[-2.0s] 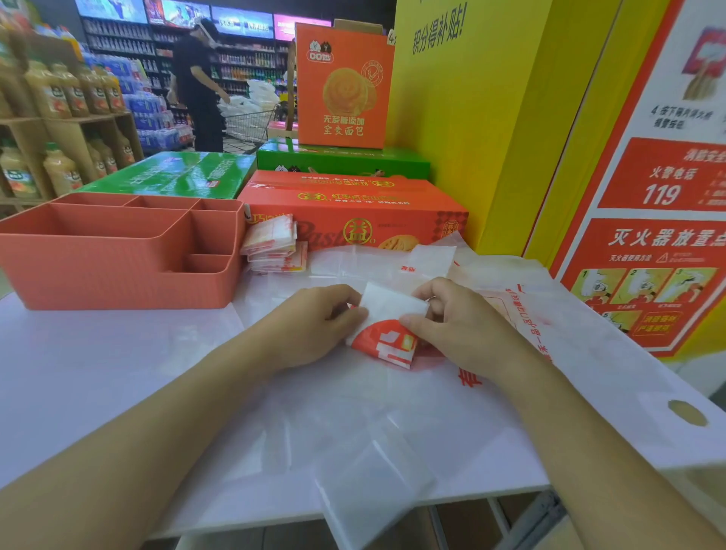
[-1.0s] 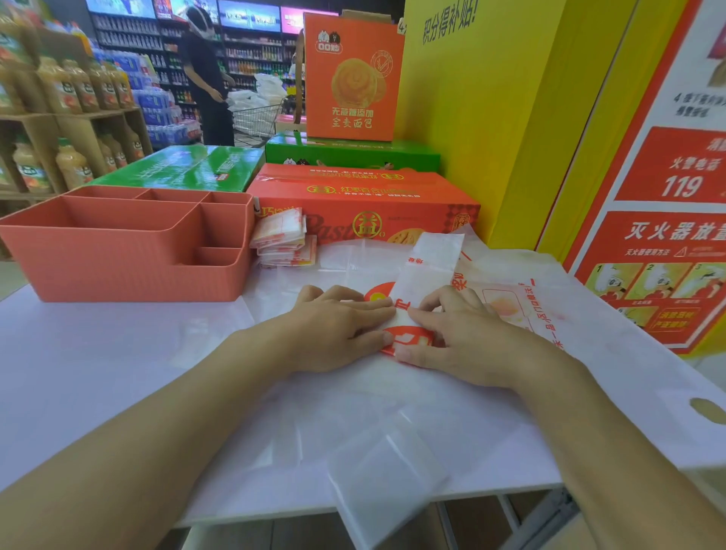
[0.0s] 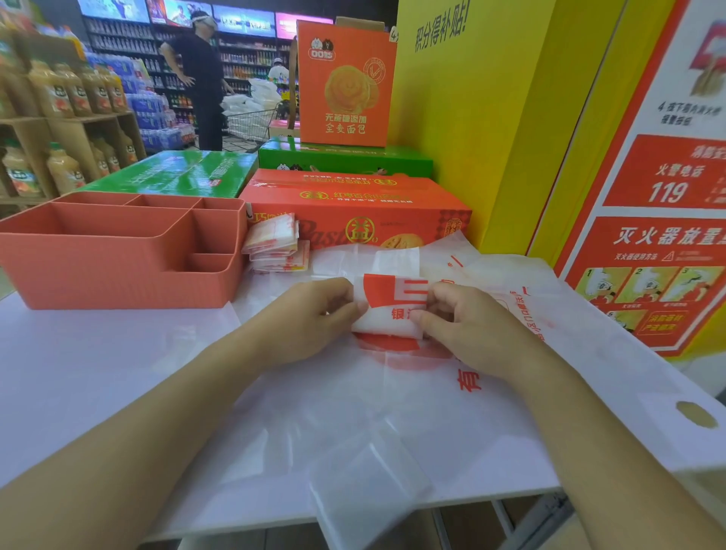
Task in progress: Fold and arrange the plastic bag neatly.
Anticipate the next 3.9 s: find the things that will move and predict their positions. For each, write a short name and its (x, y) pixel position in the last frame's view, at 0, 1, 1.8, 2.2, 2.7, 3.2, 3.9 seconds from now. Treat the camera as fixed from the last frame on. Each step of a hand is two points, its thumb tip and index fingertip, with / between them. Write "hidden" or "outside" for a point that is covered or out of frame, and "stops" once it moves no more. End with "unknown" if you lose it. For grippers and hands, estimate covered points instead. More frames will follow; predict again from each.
white plastic bag with red print: (392, 305) (390, 316) (387, 314) (389, 320) (391, 304) (387, 309) (382, 318)
left hand: (361, 303)/(341, 322) (365, 312)/(368, 305) (382, 324)/(388, 304) (382, 338)/(381, 301) (368, 309)/(358, 318) (368, 308)/(352, 290) (376, 318)/(373, 310)
right hand: (413, 312)/(411, 317) (411, 322)/(413, 299) (393, 330)/(378, 311) (410, 347)/(390, 308) (408, 313)/(405, 314) (401, 322)/(413, 289) (399, 321)/(380, 303)

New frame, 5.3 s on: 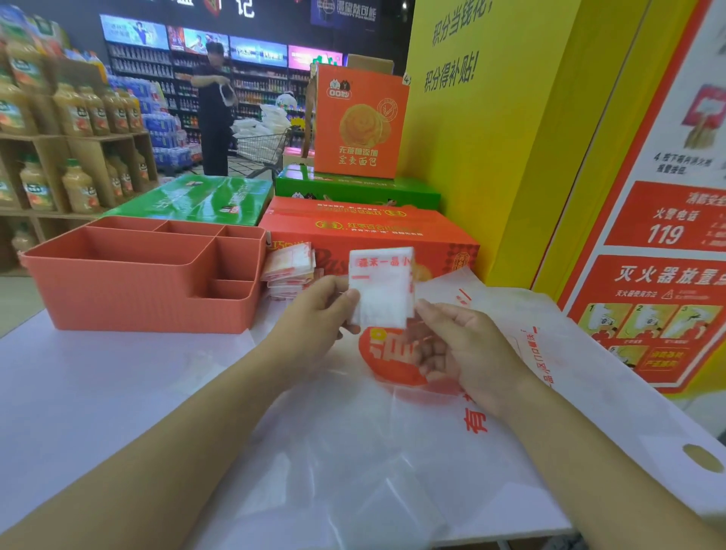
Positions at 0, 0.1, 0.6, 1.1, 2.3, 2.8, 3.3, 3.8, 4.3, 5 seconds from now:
white plastic bag with red print: (381, 288) (366, 269) (333, 247) (288, 250) (291, 258) stops
white plastic bag with red print: (397, 386) (397, 386) (397, 386) (397, 386) (397, 386) (398, 374) (415, 375) (429, 367) (449, 360) (439, 357)
left hand: (353, 290)/(362, 299) (344, 281)/(350, 286) (339, 304)/(332, 290) (367, 351)/(354, 329) (375, 350)/(361, 319) (396, 456)/(406, 396) (401, 427)/(404, 372) (376, 390)/(391, 374) (348, 340)/(339, 354) (315, 340)/(297, 316)
right hand: (419, 303)/(404, 321) (417, 289)/(387, 322) (354, 260)/(349, 266) (303, 246)/(312, 251) (398, 383)/(399, 353) (407, 374)/(413, 361) (472, 438)/(445, 376) (549, 418)/(513, 388) (605, 389)/(595, 396) (608, 399)/(617, 365)

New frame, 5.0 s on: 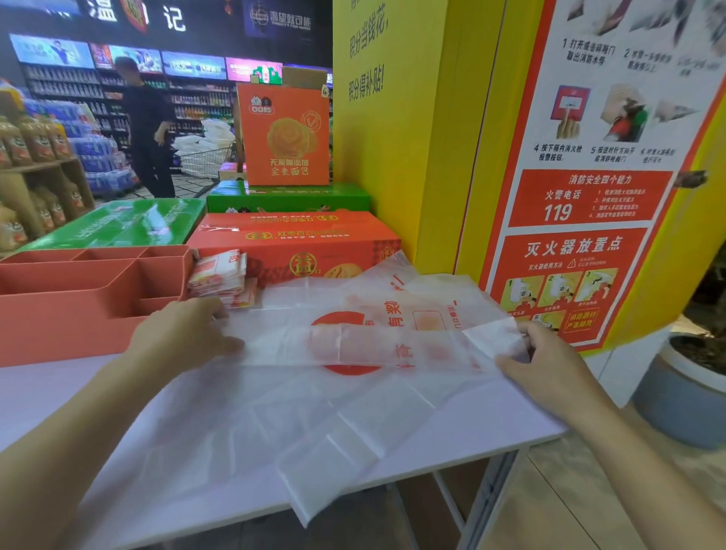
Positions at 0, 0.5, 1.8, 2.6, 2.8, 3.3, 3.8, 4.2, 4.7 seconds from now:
white plastic bag with red print: (363, 344) (372, 343) (360, 345) (362, 343) (359, 341) (357, 342) (347, 343) (351, 337) (359, 340)
left hand: (242, 344)/(223, 324) (318, 340)/(327, 328) (317, 372)/(339, 342) (293, 324)/(298, 318) (301, 315)/(297, 310) (308, 325)/(311, 321) (289, 346)/(295, 322) (340, 360)/(349, 331) (331, 362)/(325, 329)
right hand: (498, 357)/(506, 328) (500, 353)/(504, 311) (423, 358)/(395, 341) (450, 327)/(468, 345) (441, 320)/(456, 336) (437, 343)/(417, 321) (368, 360)/(362, 330) (358, 360)/(350, 330) (429, 359)/(421, 329)

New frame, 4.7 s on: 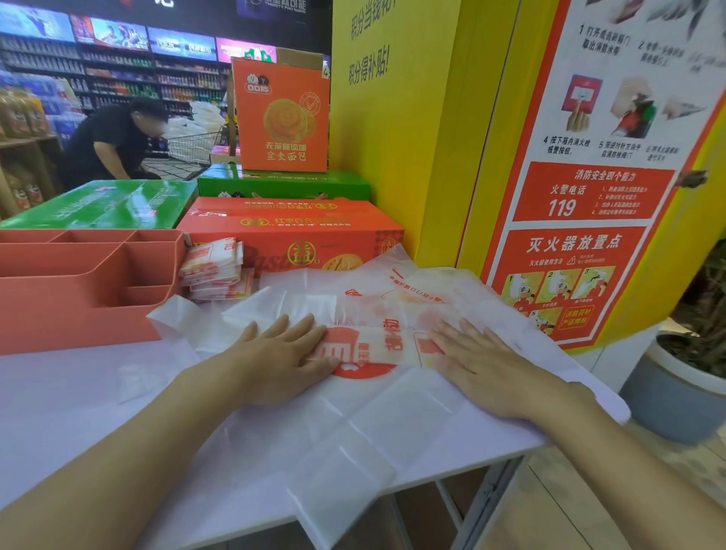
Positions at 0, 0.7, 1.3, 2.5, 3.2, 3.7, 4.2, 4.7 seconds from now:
white plastic bag with red print: (363, 335) (366, 332) (365, 334) (357, 346) (362, 311) (349, 306) (326, 335) (336, 335)
left hand: (337, 357)/(327, 322) (316, 339)/(334, 328) (327, 316)/(304, 311) (347, 368)/(351, 330) (316, 313)/(298, 330) (313, 324)/(311, 341) (288, 337)/(304, 322) (278, 334)/(289, 312)
right hand: (438, 356)/(428, 323) (440, 348)/(413, 349) (438, 322)/(448, 333) (379, 368)/(369, 330) (430, 288)/(438, 307) (381, 293)/(373, 269) (340, 339)/(331, 325) (355, 333)/(340, 329)

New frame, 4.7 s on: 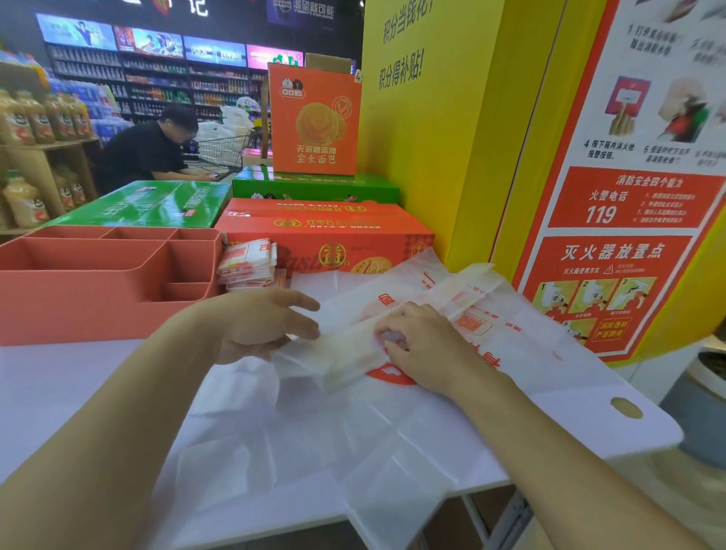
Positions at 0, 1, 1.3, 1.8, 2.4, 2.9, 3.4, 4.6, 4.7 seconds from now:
white plastic bag with red print: (369, 338) (369, 326) (363, 331) (356, 349) (373, 326) (378, 327) (382, 333) (398, 345) (398, 346)
left hand: (313, 334)/(323, 313) (320, 338)/(328, 324) (323, 360)/(329, 340) (330, 333)/(334, 331) (349, 312)/(350, 332) (359, 338)/(365, 329) (356, 320)/(344, 338) (374, 343)/(379, 330) (371, 341)/(383, 331)
right hand: (388, 337)/(372, 332) (345, 377)/(341, 363) (347, 380)/(341, 362) (342, 402)/(337, 343) (371, 333)/(359, 320) (392, 323)/(393, 332) (395, 314)/(406, 354) (428, 331)/(414, 339) (424, 331)/(409, 322)

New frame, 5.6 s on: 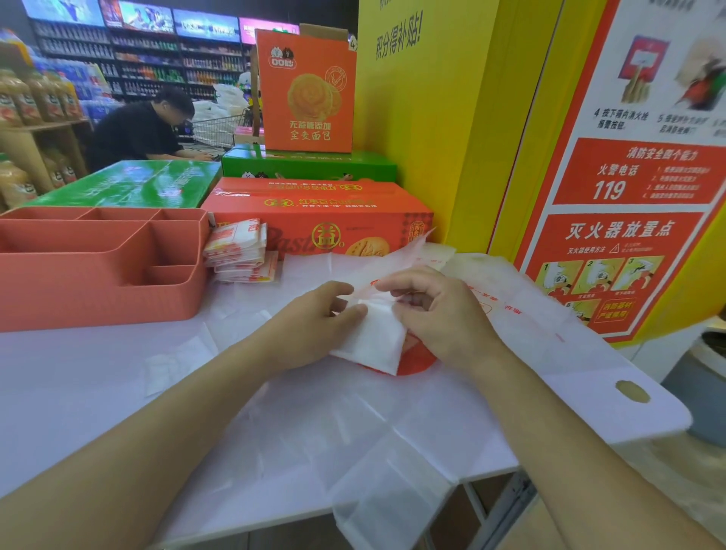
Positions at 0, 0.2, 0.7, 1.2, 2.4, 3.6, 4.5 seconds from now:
white plastic bag with red print: (374, 327) (362, 330) (361, 340) (367, 344) (367, 313) (377, 315) (370, 322)
left hand: (362, 303)/(357, 285) (359, 305)/(355, 282) (359, 333)/(363, 320) (356, 364)/(366, 319) (347, 324)/(350, 320) (356, 318)/(370, 309) (367, 345)/(362, 308)
right hand: (402, 309)/(377, 288) (393, 306)/(375, 288) (378, 331)/(356, 323) (355, 381)/(355, 336) (383, 309)/(397, 337) (380, 325)/(388, 286) (379, 354)/(373, 312)

